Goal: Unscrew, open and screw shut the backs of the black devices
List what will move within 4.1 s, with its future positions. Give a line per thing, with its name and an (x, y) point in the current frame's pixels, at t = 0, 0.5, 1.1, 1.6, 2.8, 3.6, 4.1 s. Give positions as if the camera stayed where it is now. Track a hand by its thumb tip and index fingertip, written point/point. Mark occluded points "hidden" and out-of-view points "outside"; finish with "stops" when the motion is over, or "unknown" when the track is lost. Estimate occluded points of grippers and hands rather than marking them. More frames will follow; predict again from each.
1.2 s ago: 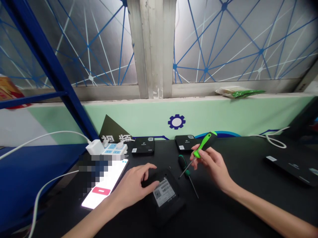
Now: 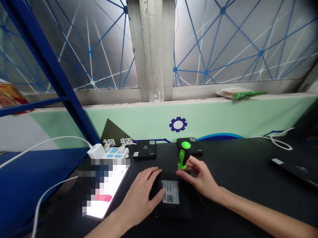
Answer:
bright green and black screwdriver: (183, 161) (183, 158) (182, 159) (182, 159) (182, 159) (195, 154) (193, 157)
right hand: (178, 173)/(183, 171) (180, 170)/(177, 172) (176, 173)/(177, 174) (177, 172)/(176, 173) (177, 171)/(180, 171) (188, 162)/(184, 162) (188, 163)/(184, 170)

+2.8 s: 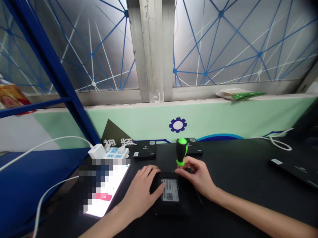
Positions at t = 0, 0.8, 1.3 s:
bright green and black screwdriver: (181, 159) (193, 153) (192, 156)
right hand: (176, 171)/(180, 171) (187, 162)/(183, 162) (186, 163)/(183, 170)

